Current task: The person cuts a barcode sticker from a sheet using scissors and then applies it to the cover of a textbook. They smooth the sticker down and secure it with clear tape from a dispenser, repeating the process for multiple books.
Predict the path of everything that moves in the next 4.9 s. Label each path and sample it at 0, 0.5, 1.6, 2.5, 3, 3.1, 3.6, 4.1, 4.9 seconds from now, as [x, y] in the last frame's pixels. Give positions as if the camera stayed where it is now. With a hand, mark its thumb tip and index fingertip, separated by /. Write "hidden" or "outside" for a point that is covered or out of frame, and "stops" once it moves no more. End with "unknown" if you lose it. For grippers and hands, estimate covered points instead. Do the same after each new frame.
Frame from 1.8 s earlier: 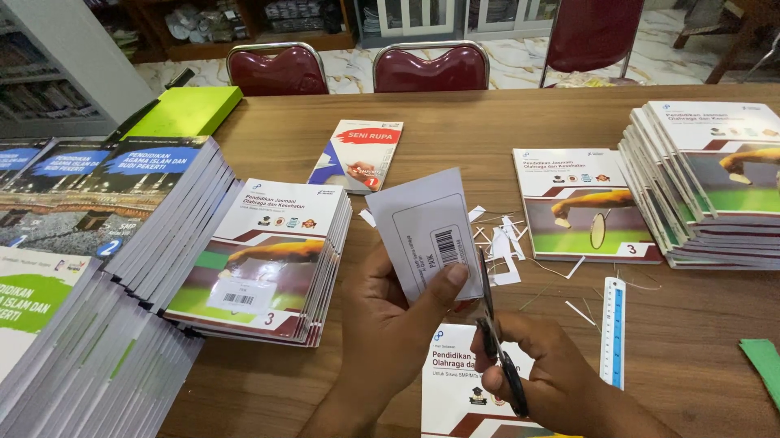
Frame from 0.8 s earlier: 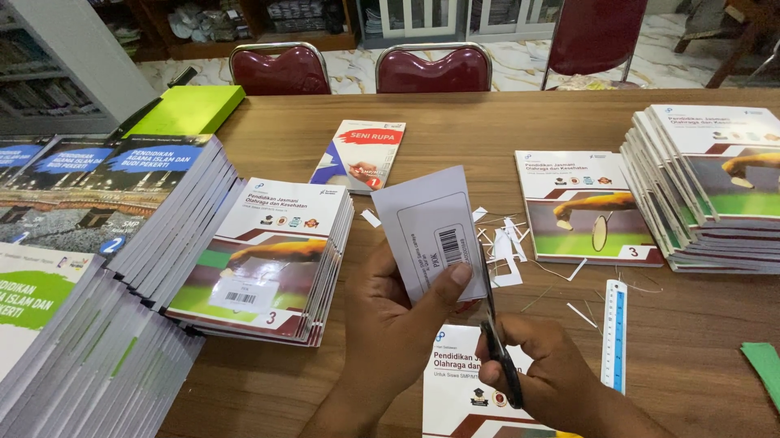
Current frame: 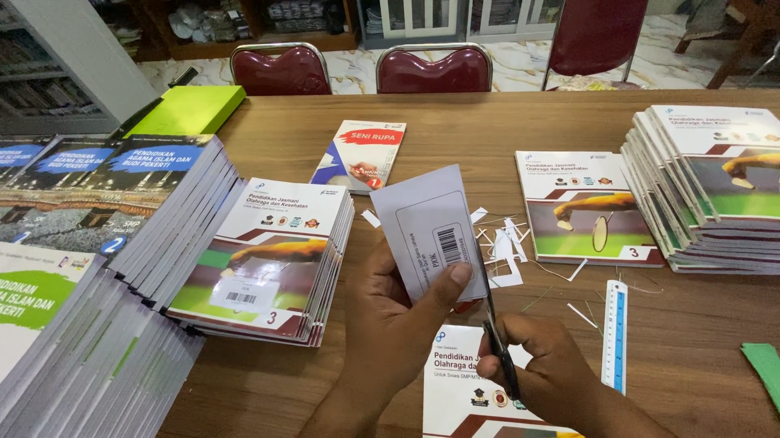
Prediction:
white barcode sticker: [430, 234] [418, 247] [468, 279] [472, 281] [471, 283] [471, 283] [466, 301] [488, 321] [470, 325]
black-handled scissors: [494, 326] [487, 337] [514, 329] [515, 330] [514, 331] [514, 331] [508, 335] [529, 325] [525, 332]
left hand: [459, 277]/[446, 253] [438, 265]/[437, 264] [485, 301]/[481, 292] [489, 302]/[485, 294] [489, 307]/[486, 296] [487, 306]/[484, 296] [489, 307]/[478, 290] [507, 331]/[503, 298] [488, 336]/[485, 299]
right hand: [476, 366]/[490, 368] [468, 371]/[484, 368] [493, 369]/[483, 357] [491, 364]/[482, 354] [487, 363]/[484, 357] [488, 362]/[491, 361] [483, 364]/[491, 358] [500, 364]/[489, 348] [502, 373]/[513, 364]

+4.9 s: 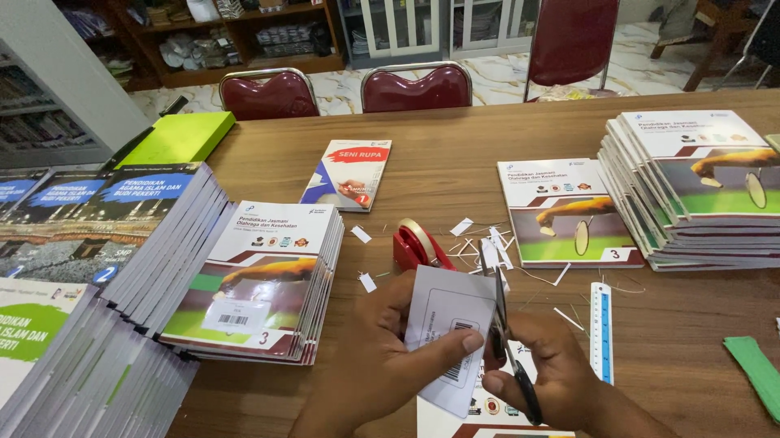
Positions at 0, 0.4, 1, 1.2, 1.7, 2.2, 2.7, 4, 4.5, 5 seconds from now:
white barcode sticker: [448, 335] [438, 333] [427, 279] [430, 278] [437, 285] [431, 278] [447, 286] [416, 298] [414, 295] [423, 304]
black-handled scissors: [506, 338] [514, 347] [502, 341] [496, 345] [500, 348] [495, 344] [497, 347] [483, 348] [479, 339] [484, 341]
left hand: [466, 345]/[463, 308] [451, 369]/[438, 283] [451, 321]/[398, 243] [475, 320]/[408, 243] [474, 316]/[419, 245] [464, 313]/[405, 237] [460, 337]/[424, 279] [464, 315]/[454, 299] [462, 315]/[457, 311] [462, 309]/[457, 308]
right hand: [485, 380]/[497, 371] [504, 388]/[518, 372] [484, 382]/[490, 378] [479, 388]/[490, 385] [486, 387]/[476, 373] [479, 382]/[481, 377] [485, 389]/[481, 383] [467, 390]/[478, 384] [461, 382]/[479, 382] [464, 380]/[475, 374]

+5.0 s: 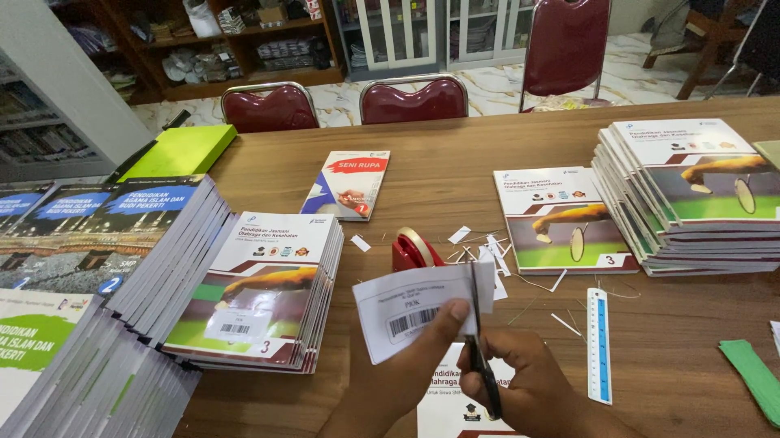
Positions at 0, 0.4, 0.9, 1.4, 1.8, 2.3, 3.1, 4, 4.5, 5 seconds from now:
white barcode sticker: [419, 308] [434, 315] [431, 315] [414, 279] [417, 282] [422, 281] [420, 268] stops
left hand: [457, 312]/[452, 312] [469, 326]/[466, 324] [468, 325]/[463, 319] [438, 313]/[429, 300] [454, 316]/[447, 301] [455, 319]/[448, 305] [442, 313]/[432, 281] [435, 305]/[433, 285] [437, 303]/[436, 288] [434, 302]/[433, 283]

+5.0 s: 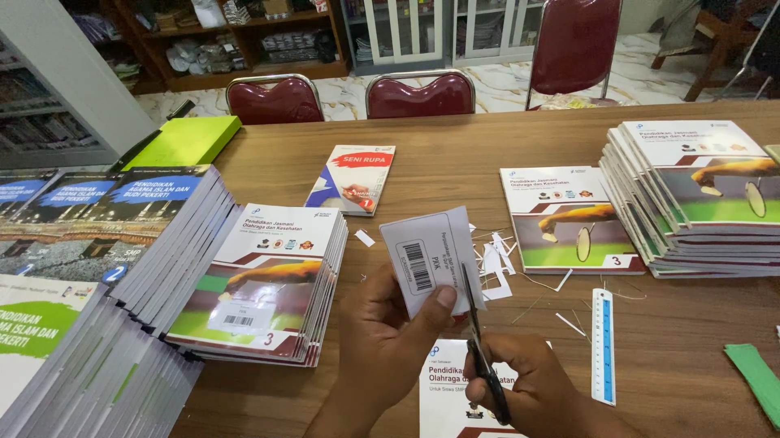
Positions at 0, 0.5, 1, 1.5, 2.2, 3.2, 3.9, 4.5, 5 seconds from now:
white barcode sticker: [430, 262] [433, 263] [434, 266] [431, 263] [423, 286] [452, 304] [451, 306] [442, 324] [432, 325]
black-handled scissors: [480, 347] [480, 346] [479, 346] [478, 345] [471, 360] [487, 350] [485, 346] [480, 353] [489, 337]
left hand: [445, 300]/[443, 280] [446, 299]/[444, 286] [448, 301]/[446, 285] [447, 303]/[440, 287] [434, 294]/[435, 291] [467, 314]/[469, 312] [469, 317]/[464, 312] [448, 300]/[451, 299] [438, 296]/[441, 287]
right hand: [464, 389]/[476, 385] [464, 390]/[478, 387] [466, 387]/[478, 388] [462, 386]/[478, 387] [459, 396]/[469, 391] [470, 386]/[476, 383] [468, 384]/[478, 385] [460, 393]/[468, 386] [492, 381]/[491, 373]

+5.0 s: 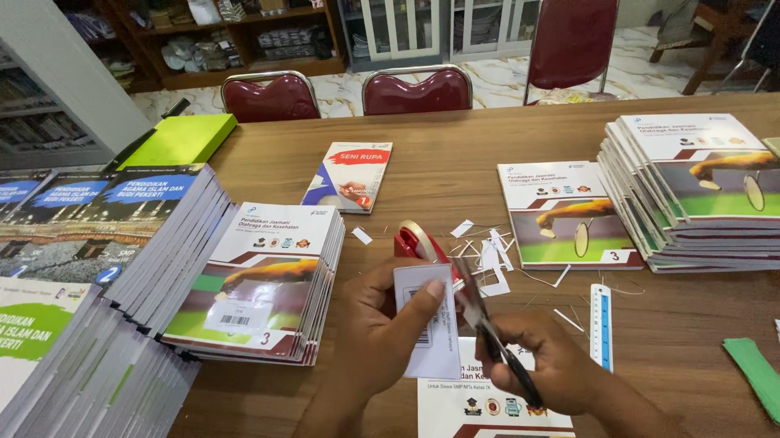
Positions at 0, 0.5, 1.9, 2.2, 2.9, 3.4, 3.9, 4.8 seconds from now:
white barcode sticker: [428, 320] [430, 328] [459, 319] [480, 298] [416, 288] stops
black-handled scissors: [486, 331] [487, 333] [575, 298] [610, 295] [491, 338] [488, 341] [489, 339] [485, 335]
left hand: [434, 291]/[437, 282] [439, 299]/[446, 291] [461, 321]/[457, 274] [468, 329]/[459, 251] [456, 292]/[460, 299] [456, 292]/[457, 294] stops
right hand: [489, 375]/[488, 367] [489, 372]/[500, 376] [507, 338]/[518, 333] [530, 323]/[539, 317] [473, 384]/[467, 355] [469, 383]/[469, 368] [474, 383]/[472, 373] [466, 378]/[479, 375]

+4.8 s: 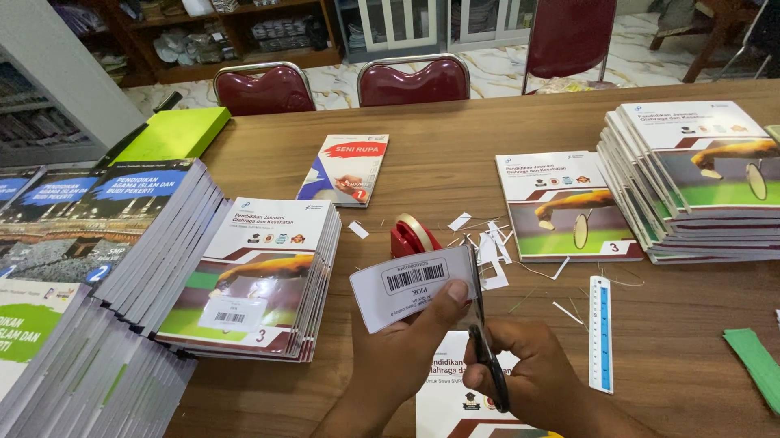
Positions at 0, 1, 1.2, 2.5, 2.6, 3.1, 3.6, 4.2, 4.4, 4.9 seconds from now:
white barcode sticker: [412, 286] [395, 288] [391, 284] [388, 280] [388, 282] [387, 285] [385, 284] [430, 307] [481, 356] outside
black-handled scissors: [483, 332] [474, 327] [471, 328] [468, 327] [468, 327] [467, 328] [466, 326] [549, 277] [580, 287] [680, 349]
left hand: [453, 293]/[453, 287] [432, 296]/[442, 291] [426, 296]/[436, 292] [422, 289]/[433, 297] [422, 293]/[438, 279] [421, 292]/[430, 292] [418, 292]/[427, 288] [465, 324]/[462, 293] [494, 382]/[502, 359] outside/[479, 418]
right hand: [463, 376]/[477, 372] [461, 375]/[475, 373] [462, 377]/[474, 375] [456, 372]/[475, 377] [456, 372]/[475, 377] [455, 371]/[477, 376] [454, 371]/[477, 376] [509, 324]/[497, 307] [546, 331]/[537, 269] [681, 385]/[686, 367]

